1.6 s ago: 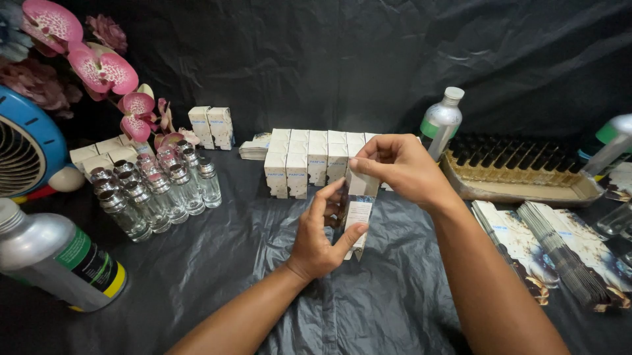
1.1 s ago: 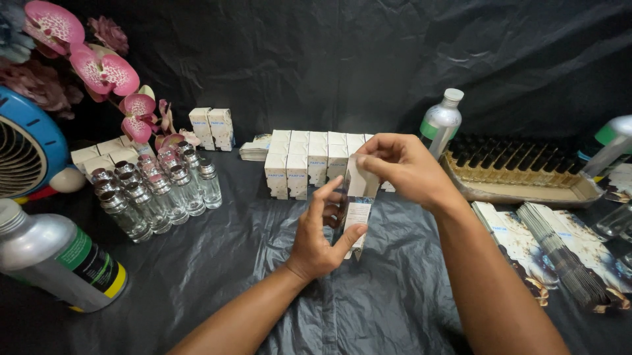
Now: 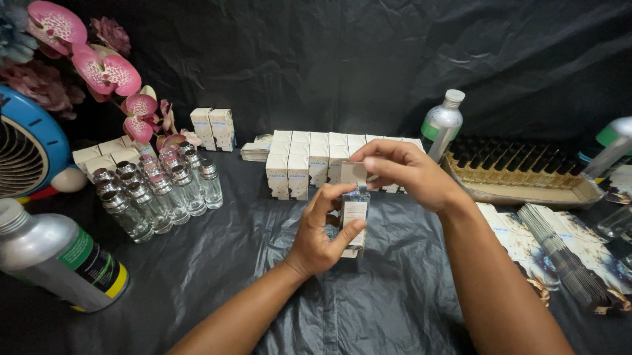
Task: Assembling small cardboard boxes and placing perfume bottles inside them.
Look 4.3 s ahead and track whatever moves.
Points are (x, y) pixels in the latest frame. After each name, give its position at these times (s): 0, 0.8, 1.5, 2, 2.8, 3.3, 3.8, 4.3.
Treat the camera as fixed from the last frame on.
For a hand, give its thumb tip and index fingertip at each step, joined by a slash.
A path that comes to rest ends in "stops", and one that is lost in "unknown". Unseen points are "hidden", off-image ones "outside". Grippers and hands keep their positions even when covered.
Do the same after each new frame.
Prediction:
small white printed cardboard box: (354, 217) (347, 216) (335, 188) (361, 191) (452, 203) (459, 198) (459, 200) (415, 204)
small black-capped perfume bottle: hidden hidden hidden hidden hidden hidden (474, 169) (461, 138)
left hand: (361, 219)/(354, 183) (354, 213)/(340, 174) (328, 183)/(302, 176) (362, 211)/(353, 186) (459, 222)/(443, 197) (466, 214)/(452, 188) (464, 218)/(451, 192) (421, 222)/(408, 196)
right hand: (364, 160)/(351, 160) (349, 185)/(349, 180) (358, 215)/(350, 165) (369, 199)/(369, 131) (495, 151)/(489, 159) (484, 166)/(476, 156) (473, 163)/(472, 159) (480, 121)/(475, 107)

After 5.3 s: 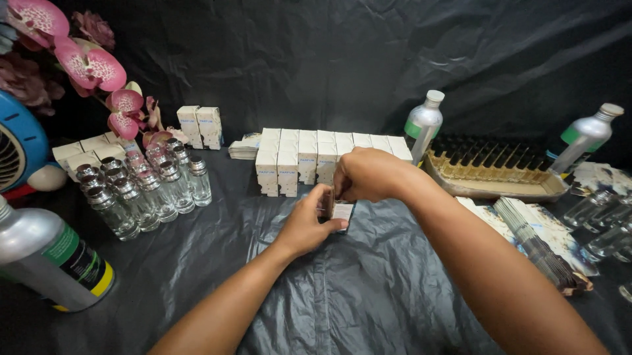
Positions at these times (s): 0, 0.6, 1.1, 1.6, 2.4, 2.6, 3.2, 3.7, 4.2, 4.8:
left hand: (348, 223)/(335, 196) (344, 223)/(327, 179) (344, 223)/(341, 184) (345, 224)/(351, 190) stops
right hand: (343, 200)/(340, 198) (358, 177)/(349, 169) (342, 195)/(353, 167) (349, 152)/(338, 163) (345, 170)/(338, 170) (338, 172)/(338, 171) stops

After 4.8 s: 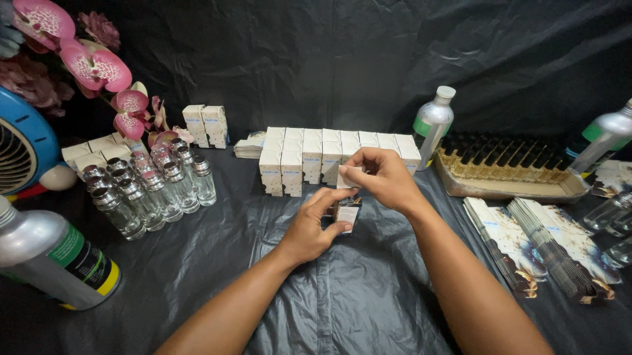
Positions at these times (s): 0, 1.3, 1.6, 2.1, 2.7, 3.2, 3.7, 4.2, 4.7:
small white printed cardboard box: (347, 212) (346, 212) (345, 212) (343, 210) (346, 205) (344, 208) (323, 177) (313, 176) (311, 177)
left hand: (353, 224)/(356, 191) (351, 225)/(353, 193) (351, 223)/(349, 192) (350, 223)/(333, 192) (345, 218)/(329, 188) (349, 219)/(337, 187) (295, 172)/(298, 154) (303, 176)/(301, 159) (306, 173)/(302, 160)
right hand: (344, 170)/(341, 168) (348, 183)/(342, 170) (348, 187)/(344, 181) (348, 200)/(352, 193) (357, 211)/(339, 190) (354, 213)/(346, 190) (331, 179)/(329, 166) (321, 176)/(317, 164) (318, 180)/(316, 163)

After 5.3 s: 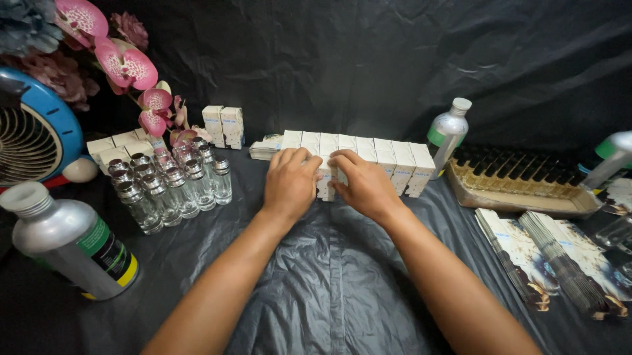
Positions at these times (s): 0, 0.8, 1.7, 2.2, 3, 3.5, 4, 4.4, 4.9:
small white printed cardboard box: (518, 252) hidden (537, 252) (566, 221) (406, 182) (372, 184) (372, 189) (367, 187) (361, 184)
left hand: (320, 175)/(320, 166) (443, 201)/(444, 196) (506, 254)/(504, 254) (583, 213)/(529, 204) (417, 177)/(404, 168) (383, 167)/(380, 161) (384, 175)/(382, 170) (374, 171)/(375, 166) (367, 165)/(370, 160)
right hand: (336, 183)/(334, 167) (465, 195)/(467, 186) (523, 261)/(541, 247) (560, 210)/(564, 189) (408, 188)/(420, 127) (384, 189)/(391, 157) (386, 181)/(396, 150) (382, 184)/(390, 158) (374, 207)/(378, 177)

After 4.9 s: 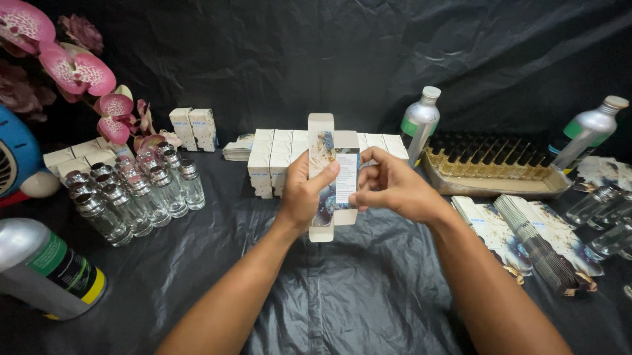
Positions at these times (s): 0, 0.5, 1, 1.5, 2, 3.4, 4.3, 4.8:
small white printed cardboard box: (333, 178) (332, 178) (355, 212) (347, 180) (332, 181) (332, 184) (340, 187) (342, 189)
left hand: (339, 159)/(342, 154) (339, 161)/(340, 156) (352, 184)/(346, 164) (353, 178)/(345, 169) (339, 160)/(337, 171) (340, 170)/(338, 181) (348, 182)/(341, 167) (352, 190)/(340, 164)
right hand: (351, 201)/(353, 170) (346, 199)/(350, 167) (361, 199)/(362, 152) (365, 168)/(368, 164) (343, 206)/(350, 197) (348, 188)/(350, 191) (354, 177)/(347, 182) (361, 164)/(352, 165)

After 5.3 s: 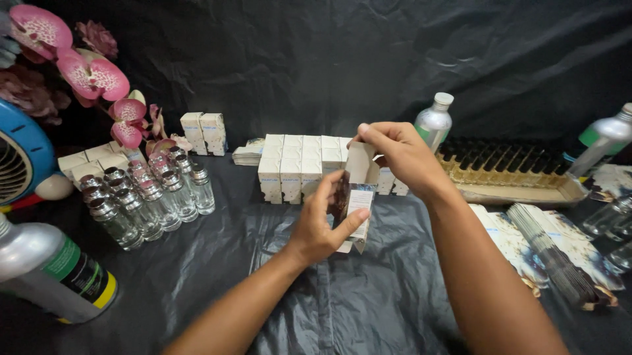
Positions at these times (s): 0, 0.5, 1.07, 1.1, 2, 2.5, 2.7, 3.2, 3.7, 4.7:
left hand: (367, 214)/(351, 176) (361, 212)/(342, 167) (359, 211)/(339, 169) stops
right hand: (360, 125)/(352, 146) (344, 153)/(344, 154) (348, 156)/(348, 154) (347, 157)/(348, 154) (348, 158)/(347, 155) (349, 158)/(347, 156) stops

